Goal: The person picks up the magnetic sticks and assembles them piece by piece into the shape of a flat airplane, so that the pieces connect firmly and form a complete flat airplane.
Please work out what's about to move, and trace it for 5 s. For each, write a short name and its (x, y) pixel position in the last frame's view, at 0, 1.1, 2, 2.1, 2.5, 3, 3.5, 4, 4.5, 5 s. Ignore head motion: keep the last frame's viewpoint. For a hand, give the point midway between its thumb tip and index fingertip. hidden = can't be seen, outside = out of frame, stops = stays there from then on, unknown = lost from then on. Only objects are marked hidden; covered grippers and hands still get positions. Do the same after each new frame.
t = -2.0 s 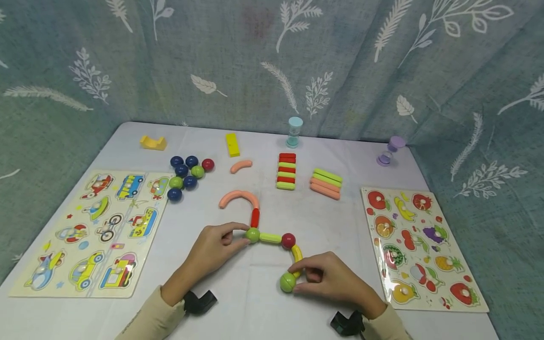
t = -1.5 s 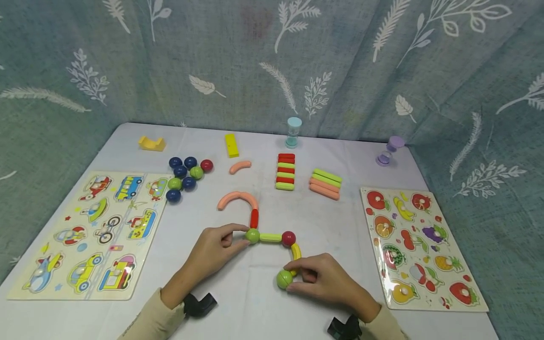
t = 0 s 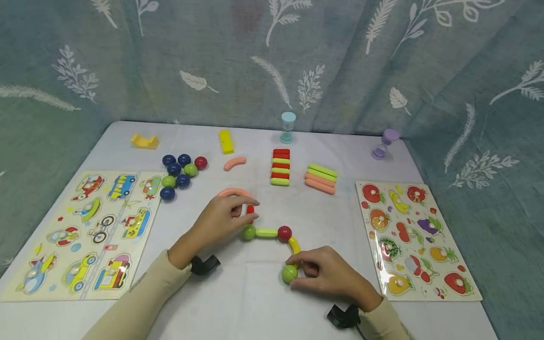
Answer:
long pink magnetic stick: (320, 186) (318, 192) (265, 214) (257, 228) (256, 260) (260, 261) stops
left hand: (249, 212) (303, 192) (247, 216) (238, 228) (235, 259) (242, 262) (241, 265) (242, 265) (242, 264) (206, 225)
right hand: (279, 274) (281, 273) (279, 273) (279, 272) (277, 268) (277, 263) (278, 260) (274, 264) (268, 262) (269, 262)

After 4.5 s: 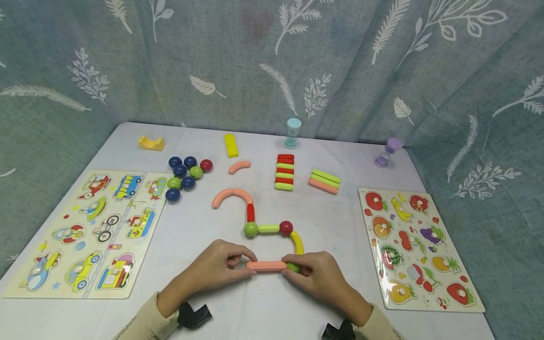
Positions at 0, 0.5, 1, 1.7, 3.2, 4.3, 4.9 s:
dark blue magnetic ball: (173, 195) (173, 195) (174, 193) (192, 218) (243, 267) stops
left hand: (246, 267) (211, 226) (163, 191) (183, 218) (233, 254) (248, 219) (272, 186)

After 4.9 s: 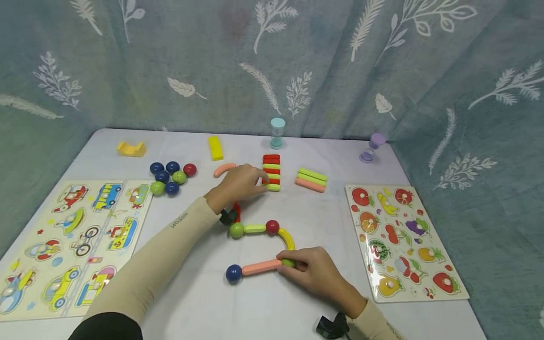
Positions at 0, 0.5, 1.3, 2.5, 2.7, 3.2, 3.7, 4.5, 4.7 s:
short lime green magnetic stick: (272, 188) (269, 188) (230, 215) (223, 257) (226, 261) (216, 257) (222, 248) stops
left hand: (258, 187) (255, 191) (218, 217) (212, 251) (218, 252) (211, 248) (227, 229) stops
right hand: (268, 262) (267, 263) (266, 263) (255, 272) (234, 289) (220, 285) (222, 279) (224, 275) (224, 274)

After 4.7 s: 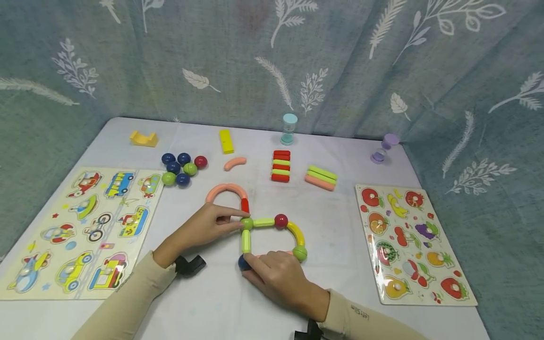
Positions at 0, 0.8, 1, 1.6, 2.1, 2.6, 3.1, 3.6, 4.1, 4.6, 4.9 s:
magnetic stick and ball assembly: (263, 222) (269, 222) (274, 223) (281, 222) (281, 222) (282, 222) (282, 222) (276, 223) stops
dark blue magnetic ball: (244, 263) (248, 261) (252, 259) (260, 257) stops
short red magnetic stick: (280, 178) (280, 178) (280, 178) (280, 178) (282, 178) (287, 183) (230, 197) (232, 205) (229, 201) (232, 206) (232, 206)
left hand: (235, 222) (242, 220) (248, 219) (255, 207) (268, 178) (274, 186) (220, 201) (219, 211) (218, 208) stops
right hand: (234, 267) (236, 264) (241, 262) (248, 261) (249, 261) (249, 260) (249, 260) (254, 201) (235, 180) (232, 184) (233, 184)

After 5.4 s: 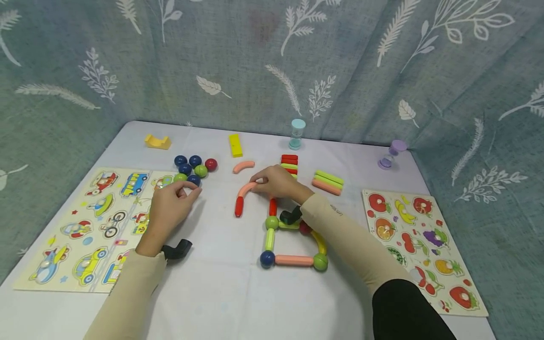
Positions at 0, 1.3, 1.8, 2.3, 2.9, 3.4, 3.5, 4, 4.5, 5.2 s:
magnetic stick and ball assembly: (283, 225) (281, 226) (281, 226) (281, 225) (280, 226) (277, 227) (276, 227) (259, 227) stops
dark blue magnetic ball: (194, 180) (194, 181) (194, 190) (230, 222) stops
left hand: (190, 189) (184, 181) (186, 191) (220, 222) stops
right hand: (241, 187) (241, 187) (241, 186) (241, 186) (241, 187) (241, 187) (241, 187) (246, 192) (241, 212) (275, 220)

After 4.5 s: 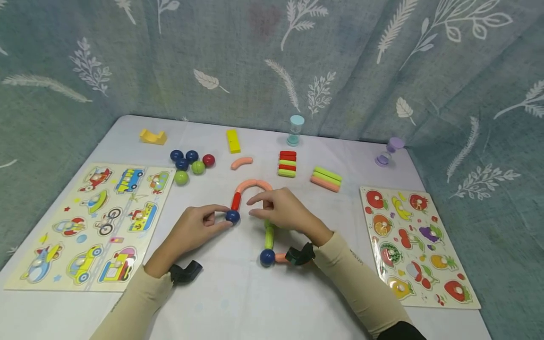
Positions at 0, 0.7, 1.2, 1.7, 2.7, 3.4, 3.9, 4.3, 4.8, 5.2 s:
magnetic stick and ball assembly: (269, 228) (269, 228) (269, 228) (301, 224) (316, 218) (316, 212) (316, 216) (320, 219) (309, 220) (307, 222)
short lime green magnetic stick: (286, 173) (286, 173) (286, 173) (286, 173) (286, 173) (290, 175) (289, 174) (288, 175) (273, 177) (253, 167)
left hand: (221, 218) (221, 218) (219, 217) (222, 170) (276, 173) (279, 176) (279, 173) (276, 175) (262, 178) (240, 170)
right hand: (240, 209) (274, 217) (239, 220) (224, 216) (228, 216) (229, 216) (230, 219) stops

